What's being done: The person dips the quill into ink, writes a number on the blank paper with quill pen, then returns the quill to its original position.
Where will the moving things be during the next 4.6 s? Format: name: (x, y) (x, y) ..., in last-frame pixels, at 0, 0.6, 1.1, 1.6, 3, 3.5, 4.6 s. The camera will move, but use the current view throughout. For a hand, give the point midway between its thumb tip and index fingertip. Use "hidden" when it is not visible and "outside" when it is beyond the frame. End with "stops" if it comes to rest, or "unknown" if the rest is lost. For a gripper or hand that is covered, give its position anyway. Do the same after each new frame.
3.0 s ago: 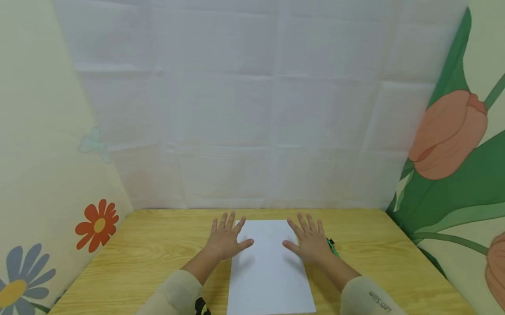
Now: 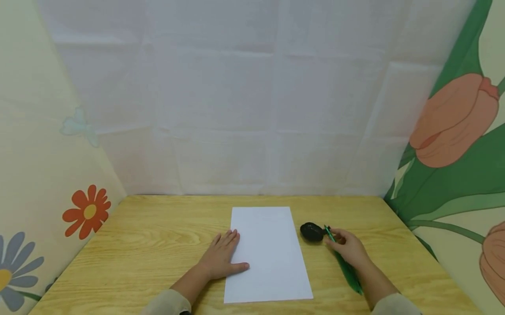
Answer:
green feather quill pen: (343, 262) (339, 258) (338, 256) (334, 254) (306, 226) (319, 235) (344, 210)
right hand: (319, 236) (320, 236) (320, 234) (317, 230) (318, 218) stops

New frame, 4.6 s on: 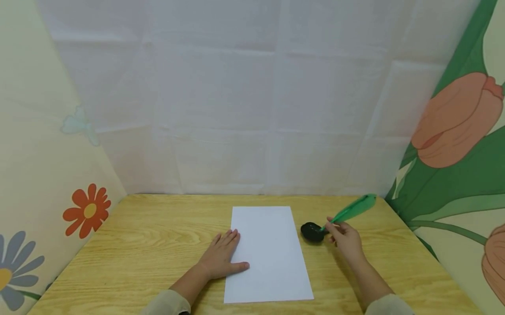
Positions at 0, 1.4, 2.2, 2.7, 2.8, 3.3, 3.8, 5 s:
green feather quill pen: (347, 213) (349, 224) (343, 222) (343, 223) (342, 222) (339, 221) (334, 221) (314, 212)
right hand: (319, 220) (314, 225) (310, 225) (308, 225) (308, 225) (307, 226) (305, 229) (285, 217)

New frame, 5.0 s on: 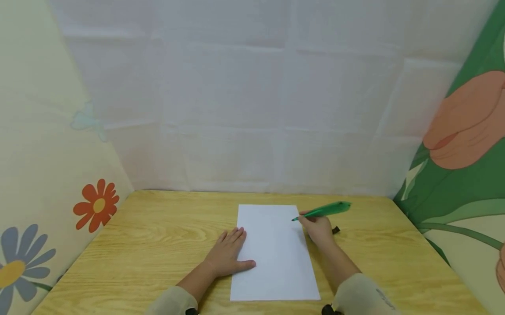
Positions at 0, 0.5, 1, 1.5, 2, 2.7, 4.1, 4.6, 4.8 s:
green feather quill pen: (321, 212) (311, 209) (305, 209) (301, 209) (300, 209) (300, 210) (296, 209) stops
right hand: (291, 216) (282, 214) (278, 213) (275, 213) (274, 214) (274, 214) (270, 216) stops

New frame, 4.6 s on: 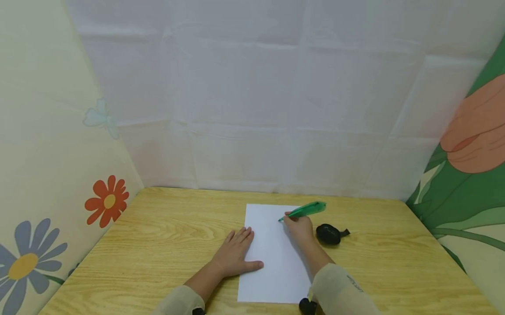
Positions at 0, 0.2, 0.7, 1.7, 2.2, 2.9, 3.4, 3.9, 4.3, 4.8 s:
green feather quill pen: (302, 211) (301, 211) (300, 212) (296, 213) (294, 213) (293, 215) (293, 216) (292, 218) stops
right hand: (276, 217) (275, 217) (273, 218) (270, 220) (268, 221) (266, 224) (265, 225) (265, 227) (264, 229) (264, 231)

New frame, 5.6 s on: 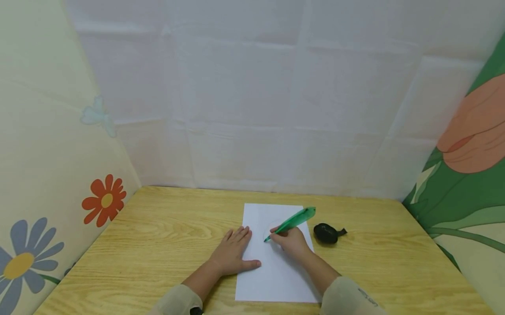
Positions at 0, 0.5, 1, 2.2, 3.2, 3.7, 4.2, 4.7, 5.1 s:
green feather quill pen: (290, 223) (291, 225) (293, 227) (299, 232) (304, 235) (307, 235) (311, 235) (316, 234) (318, 233)
right hand: (262, 235) (263, 237) (264, 239) (269, 245) (274, 249) (277, 249) (281, 249) (286, 248) (288, 246)

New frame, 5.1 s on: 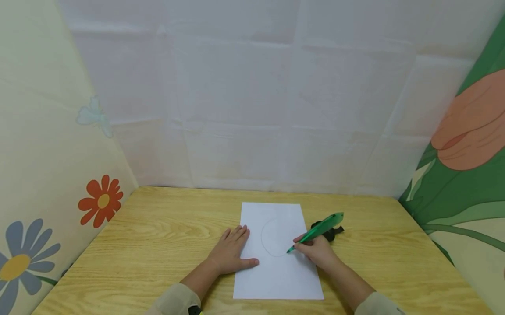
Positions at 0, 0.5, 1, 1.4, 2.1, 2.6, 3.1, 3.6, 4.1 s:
green feather quill pen: (316, 231) (318, 228) (317, 224) (316, 222) (315, 221) (313, 221) (311, 220) (309, 219) (306, 219)
right hand: (286, 244) (288, 241) (288, 236) (288, 234) (287, 232) (286, 231) (283, 230) (281, 229) (278, 228)

